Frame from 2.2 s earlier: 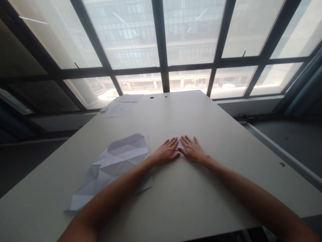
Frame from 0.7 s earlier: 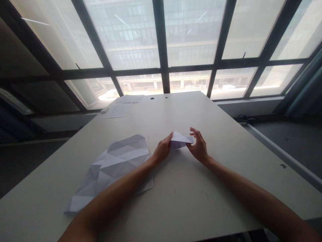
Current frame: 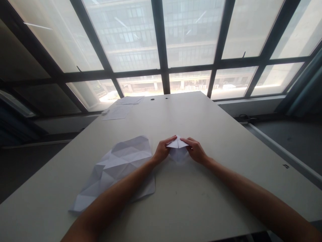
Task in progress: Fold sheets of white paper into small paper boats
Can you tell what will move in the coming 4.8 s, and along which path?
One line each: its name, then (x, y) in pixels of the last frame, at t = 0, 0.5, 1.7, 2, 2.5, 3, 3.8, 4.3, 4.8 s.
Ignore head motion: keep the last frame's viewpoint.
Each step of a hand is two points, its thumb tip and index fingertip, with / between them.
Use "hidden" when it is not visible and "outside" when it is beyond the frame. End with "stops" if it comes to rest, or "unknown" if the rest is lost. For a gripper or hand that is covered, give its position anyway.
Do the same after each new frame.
small folded white paper: (179, 147) (181, 148) (178, 151) (177, 153) (179, 149) (180, 150) (178, 143) (183, 140) (182, 152)
left hand: (174, 145)/(177, 136) (174, 147)/(180, 140) (177, 149)/(177, 150) (177, 148)/(178, 150) (176, 150)/(179, 148) (177, 150)/(179, 148) (169, 139)/(174, 137) (180, 149)/(183, 139) (180, 155)/(186, 145)
right hand: (187, 145)/(179, 139) (188, 143)/(181, 139) (184, 152)/(178, 154) (185, 159)/(181, 161) (185, 156)/(181, 157) (185, 150)/(181, 150) (185, 147)/(186, 151) (188, 138)/(188, 138) (192, 148)/(186, 147)

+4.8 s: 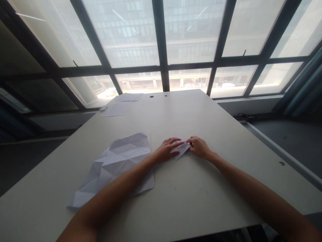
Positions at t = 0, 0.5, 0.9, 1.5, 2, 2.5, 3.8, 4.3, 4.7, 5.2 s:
small folded white paper: (181, 149) (181, 149) (183, 149) (183, 149) (183, 148) (183, 148) (179, 149) (179, 142) stops
left hand: (179, 153)/(185, 143) (178, 152)/(186, 151) (178, 152)/(186, 153) (179, 152)/(185, 152) (178, 152)/(185, 152) (178, 153)/(185, 152) (177, 148)/(181, 144) (177, 146)/(180, 143) (179, 150)/(180, 141) (177, 150)/(180, 141)
right hand: (190, 145)/(185, 145) (186, 145)/(185, 147) (187, 144)/(187, 147) (187, 143)/(187, 147) (188, 142)/(188, 146) (189, 139)/(189, 143) (185, 149)/(181, 148) (184, 146)/(182, 146) (183, 150)/(181, 150) (183, 150)/(178, 146)

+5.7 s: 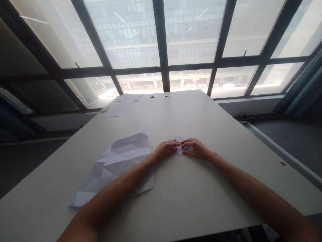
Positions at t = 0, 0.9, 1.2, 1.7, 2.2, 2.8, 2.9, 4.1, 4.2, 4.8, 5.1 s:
left hand: (177, 149)/(182, 145) (179, 152)/(182, 148) (178, 148)/(182, 146) (176, 143)/(180, 140) (176, 147)/(181, 144) (180, 154)/(182, 141) (175, 145)/(178, 138) (180, 152)/(182, 139) stops
right hand: (184, 152)/(181, 148) (185, 147)/(182, 149) (186, 146)/(182, 146) (187, 142)/(183, 143) (187, 143)/(185, 141) (182, 149)/(179, 140) (183, 148)/(180, 140) (182, 150)/(179, 139) (182, 150)/(179, 139) (182, 153)/(179, 139) (182, 153)/(179, 139)

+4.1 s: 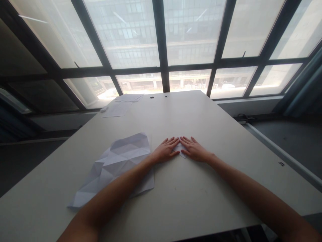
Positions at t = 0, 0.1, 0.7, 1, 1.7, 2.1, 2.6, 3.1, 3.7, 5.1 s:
left hand: (180, 153)/(181, 140) (180, 153)/(181, 140) (180, 154)/(181, 140) (180, 154)/(181, 140) (181, 154)/(181, 140) (180, 151)/(181, 142) (178, 148)/(182, 143) (178, 145)/(179, 145) (174, 141)/(175, 138) (178, 149)/(178, 138)
right hand: (182, 151)/(178, 139) (181, 151)/(178, 139) (182, 153)/(179, 139) (181, 153)/(178, 139) (181, 153)/(178, 141) (182, 151)/(178, 141) (183, 147)/(178, 142) (183, 145)/(182, 144) (187, 138)/(186, 139) (180, 150)/(178, 139)

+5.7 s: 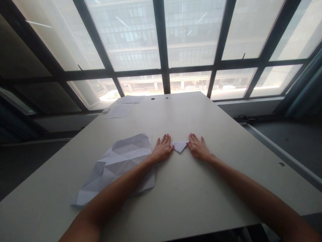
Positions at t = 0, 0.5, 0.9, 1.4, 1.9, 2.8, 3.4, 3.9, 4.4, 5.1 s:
small folded white paper: (180, 147) (178, 146) (180, 146) (181, 145) (179, 146) (178, 142) (175, 142) stops
left hand: (173, 146)/(172, 137) (173, 146)/(177, 137) (180, 152)/(180, 141) unknown
right hand: (187, 143)/(188, 135) (182, 150)/(178, 142) (182, 149)/(179, 140) (183, 145)/(186, 137) (183, 149)/(179, 140) (184, 148)/(181, 146) (181, 155)/(175, 154) (182, 150)/(176, 143) stops

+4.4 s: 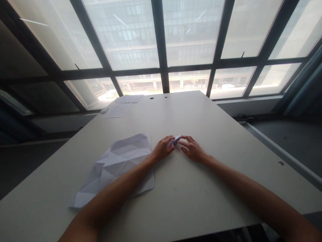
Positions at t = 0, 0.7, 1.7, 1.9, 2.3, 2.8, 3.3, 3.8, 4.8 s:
small folded white paper: (176, 141) (175, 142) (180, 148) (180, 148) (178, 148) stops
left hand: (173, 144)/(177, 138) (174, 145)/(175, 137) (176, 148)/(182, 141) (179, 149)/(182, 142) (175, 147)/(179, 140) (180, 151)/(180, 139) stops

